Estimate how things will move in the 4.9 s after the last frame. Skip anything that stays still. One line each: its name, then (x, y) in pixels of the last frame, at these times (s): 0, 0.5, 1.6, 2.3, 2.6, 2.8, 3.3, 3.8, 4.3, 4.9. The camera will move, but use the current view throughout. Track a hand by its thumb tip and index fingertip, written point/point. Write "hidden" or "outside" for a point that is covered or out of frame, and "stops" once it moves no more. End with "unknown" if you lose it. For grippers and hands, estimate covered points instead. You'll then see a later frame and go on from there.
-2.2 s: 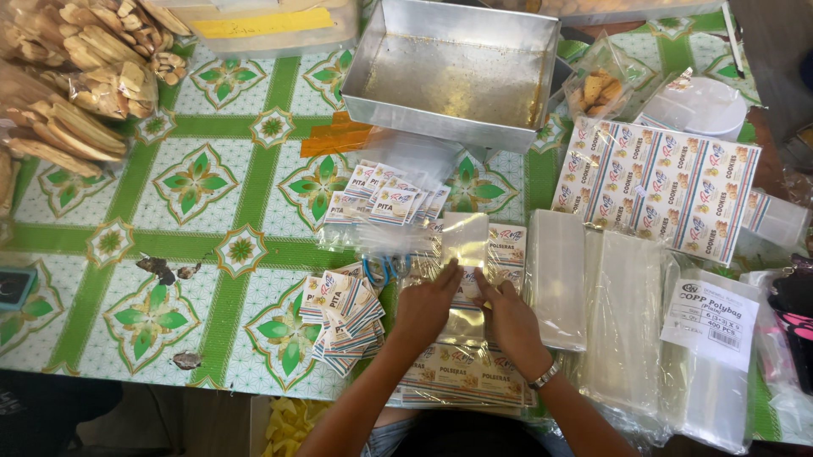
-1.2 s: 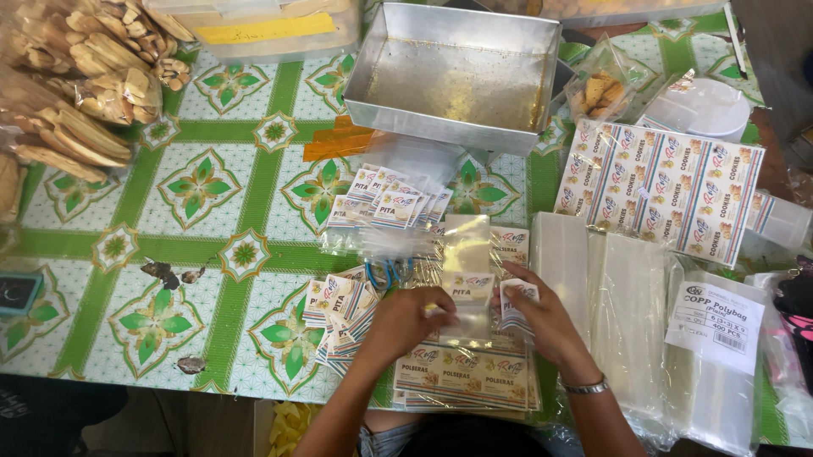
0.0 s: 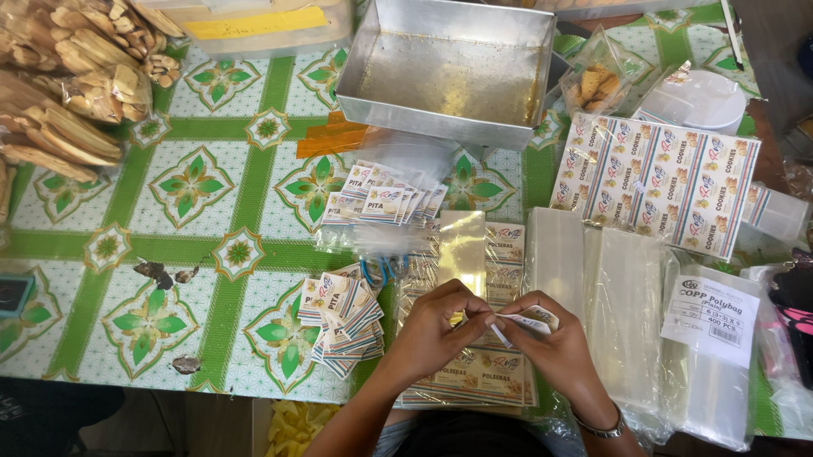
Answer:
PITA sticker label: (511, 328) (507, 321) (493, 293) (490, 311) (473, 290) (463, 282) stops
PITA sticker label: (539, 317) (529, 319) (516, 307) (544, 300) (521, 291) (508, 287) hidden hidden hidden hidden
yellow sticker backing paper: hidden hidden (479, 283) (399, 294) (434, 292) (416, 287) (426, 292) hidden hidden (428, 291)
left hand: (492, 321)/(488, 315) (484, 328)/(483, 315) (473, 306)/(468, 300) (440, 297)/(425, 275) (454, 293)/(449, 287) (444, 282)/(439, 280) (441, 290)/(435, 291) (440, 262)/(427, 242) (440, 347)/(452, 325) (450, 320)/(439, 309)
right hand: (500, 326)/(503, 317) (498, 326)/(502, 312) (481, 305)/(502, 277) (514, 311)/(529, 285) (488, 295)/(511, 270) (479, 290)/(500, 274) (474, 295)/(486, 291) (475, 299)/(474, 272) (477, 299)/(478, 269) (476, 292)/(477, 272)

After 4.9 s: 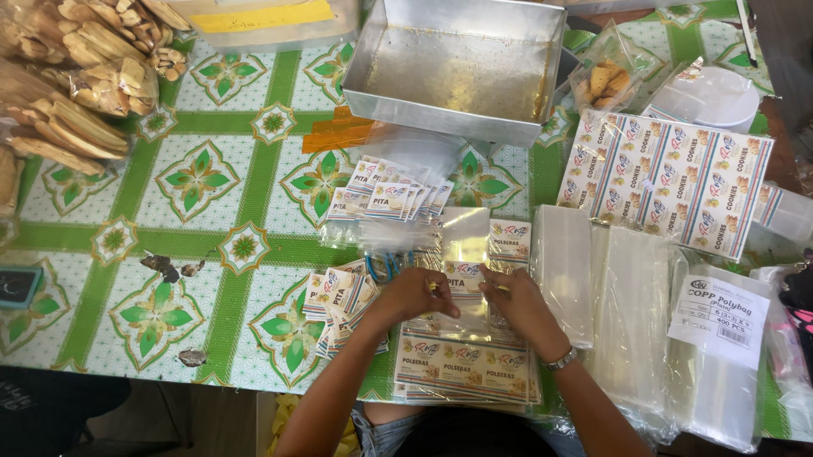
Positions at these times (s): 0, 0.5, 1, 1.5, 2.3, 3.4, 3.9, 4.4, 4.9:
clear plastic bag with PITA label: (465, 274) (402, 193) (385, 185) stops
PITA sticker label: (465, 279) (401, 193) (384, 185) stops
PITA sticker label: hidden (527, 291) (508, 303) (506, 314) (507, 302) (480, 291) (489, 292) (501, 281) (493, 283)
yellow sticker backing paper: (433, 287) (350, 241) (439, 285) (455, 300) (454, 299) (419, 306) hidden hidden hidden
yellow sticker backing paper: hidden hidden hidden hidden hidden (451, 278) (433, 322) (324, 434) hidden
left hand: (455, 316)/(445, 306) (371, 220)/(375, 210) (467, 284)/(470, 277) (486, 313)/(484, 305) (473, 310)/(472, 300) (430, 279)/(432, 273) (441, 281)/(436, 268) (354, 417)/(351, 418) unknown
right hand: (481, 288)/(482, 268) (512, 279)/(506, 254) (496, 294)/(490, 290) (499, 308)/(494, 300) (488, 307)/(491, 288) (507, 307)/(505, 303) (506, 297)/(503, 298) (520, 285)/(515, 288) (507, 285)/(503, 287)

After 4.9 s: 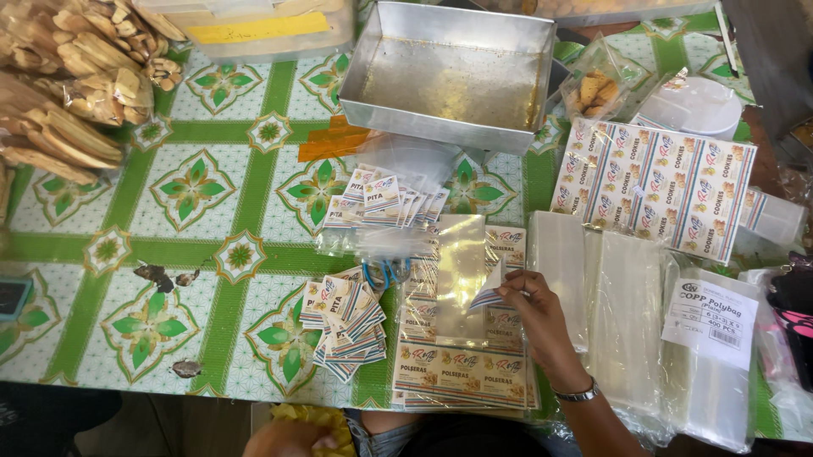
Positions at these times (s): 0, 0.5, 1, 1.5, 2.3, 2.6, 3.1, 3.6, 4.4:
clear plastic bag with PITA label: (460, 279) (460, 279) (460, 279) (460, 279) (459, 284) (458, 283) (374, 196) (359, 177) (359, 177)
PITA sticker label: (489, 289) (469, 290) (459, 288) (458, 288) (458, 292) (456, 291) (371, 192) (359, 175) (359, 175)
stack of PITA sticker labels: hidden hidden hidden hidden hidden hidden hidden (349, 305) (488, 318)
right hand: (503, 290)/(499, 293) (482, 298)/(489, 284) (477, 299)/(495, 285) (473, 303)/(474, 279) (491, 289)/(488, 268) (493, 287)/(494, 269) (479, 297)/(492, 272) (479, 300)/(489, 274) (506, 277)/(466, 268)

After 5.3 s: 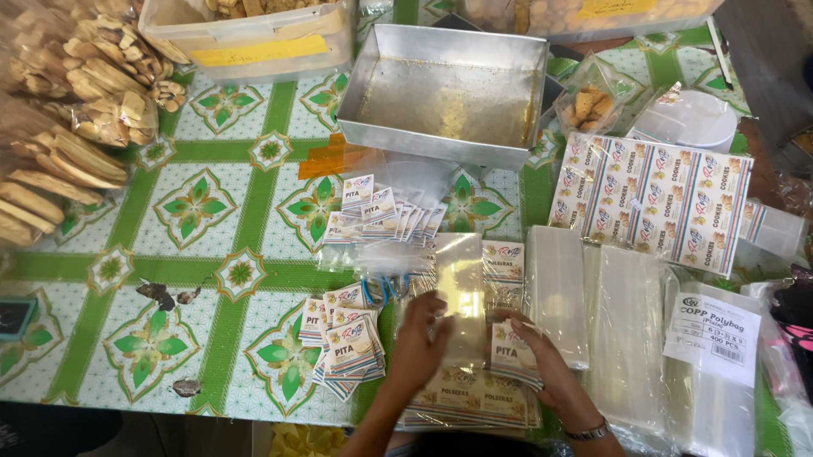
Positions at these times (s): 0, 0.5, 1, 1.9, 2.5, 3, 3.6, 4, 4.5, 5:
stack of PITA sticker labels: (513, 348) (511, 329) (511, 317) (512, 320) (553, 319) (510, 319) (539, 330) (532, 329) (498, 314) (492, 318)
PITA sticker label: hidden hidden (500, 320) (498, 323) (496, 304) (488, 311) (497, 301) (493, 308) (460, 305) (461, 308)
left hand: (453, 325)/(448, 307) (450, 308)/(446, 294) (484, 324)/(482, 316) (481, 334)/(480, 324) (468, 317)/(465, 308) (481, 321)/(480, 311) (395, 274)/(395, 275) (480, 335)/(468, 321) (444, 307)/(437, 306) (445, 316)/(430, 301)
right hand: (516, 323)/(494, 316) (510, 307)/(496, 295) (493, 323)/(491, 306) (491, 328)/(494, 313) (516, 310)/(532, 285) (487, 316)/(494, 292) (519, 314)/(524, 295) (507, 317)/(515, 296) (476, 317)/(489, 303) (473, 322)/(483, 300)

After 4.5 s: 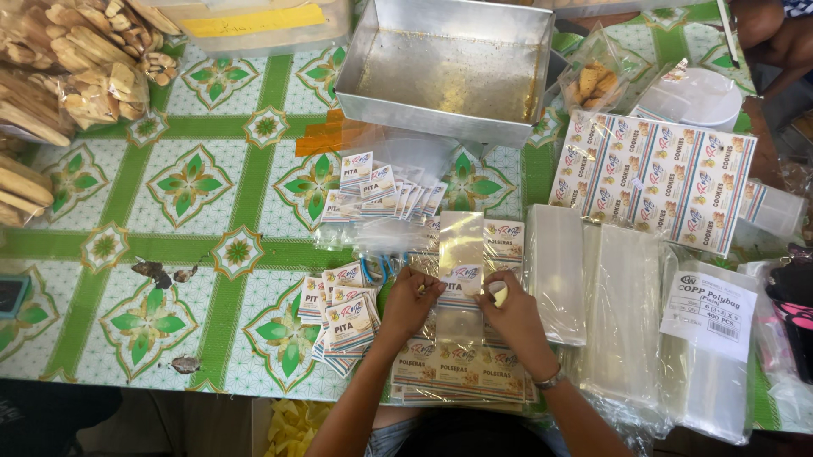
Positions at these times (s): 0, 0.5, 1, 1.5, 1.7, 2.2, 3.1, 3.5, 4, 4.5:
clear plastic bag with PITA label: (460, 277) (460, 277) (460, 277) (460, 277) (461, 280) (390, 198) stops
stack of PITA sticker labels: (498, 293) (492, 297) (486, 296) (506, 286) (516, 296) (527, 293) (509, 304) (505, 309) (513, 308) (516, 310)
PITA sticker label: (460, 284) (461, 288) (463, 279) (459, 284) (459, 287) (435, 256) (389, 199) stops
PITA sticker label: hidden hidden hidden hidden hidden hidden (501, 302) (497, 312) (502, 315) (502, 325)
yellow sticker backing paper: hidden hidden hidden hidden hidden hidden (442, 296) (447, 301) (457, 307) (455, 315)
left hand: (444, 286)/(437, 286) (445, 295)/(430, 281) (445, 314)/(465, 289) (446, 346)/(457, 336) (452, 326)/(457, 315) (413, 279)/(418, 268) (474, 296)/(477, 293) (477, 311)/(475, 309) (476, 315)/(479, 304) (476, 329)/(480, 319)
right hand: (476, 297)/(489, 283) (472, 301)/(483, 280) (473, 302)/(479, 273) (483, 291)/(493, 260) (515, 277)/(500, 262) (525, 275)/(515, 264) (487, 301)/(492, 290) (481, 317)/(486, 306) (490, 311)/(491, 301) (494, 324)/(493, 316)

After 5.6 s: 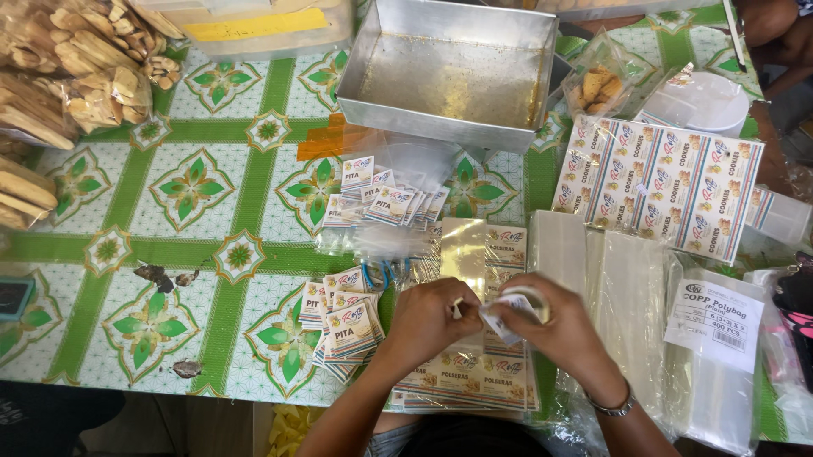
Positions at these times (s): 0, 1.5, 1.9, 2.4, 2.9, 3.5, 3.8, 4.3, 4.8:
clear plastic bag with PITA label: (464, 269) (464, 269) (464, 269) (464, 269) (464, 269) (464, 269) (464, 269) (464, 292) (390, 210)
stack of PITA sticker labels: (523, 307) (524, 312) (513, 298) (500, 302) (497, 301) (493, 299) (494, 297) (528, 310) (525, 313)
PITA sticker label: (504, 319) (482, 295) (466, 292) (462, 291) (461, 293) (462, 292) (462, 292) (461, 300) (389, 208)
yellow sticker backing paper: (455, 308) hidden (418, 299) hidden hidden hidden hidden hidden hidden
left hand: (474, 318)/(471, 307) (463, 309)/(456, 305) (447, 300)/(444, 299) (444, 297)/(436, 297) (442, 297)/(419, 278) (460, 366)/(454, 340) (451, 352)/(452, 346) (452, 329)/(446, 317) (370, 249)/(373, 237)
right hand: (502, 316)/(504, 295) (499, 300)/(509, 283) (486, 301)/(503, 287) (478, 307)/(496, 293) (469, 309)/(478, 285) (475, 310)/(474, 278) (474, 310)/(489, 260) (518, 296)/(515, 273) (515, 298)/(511, 280)

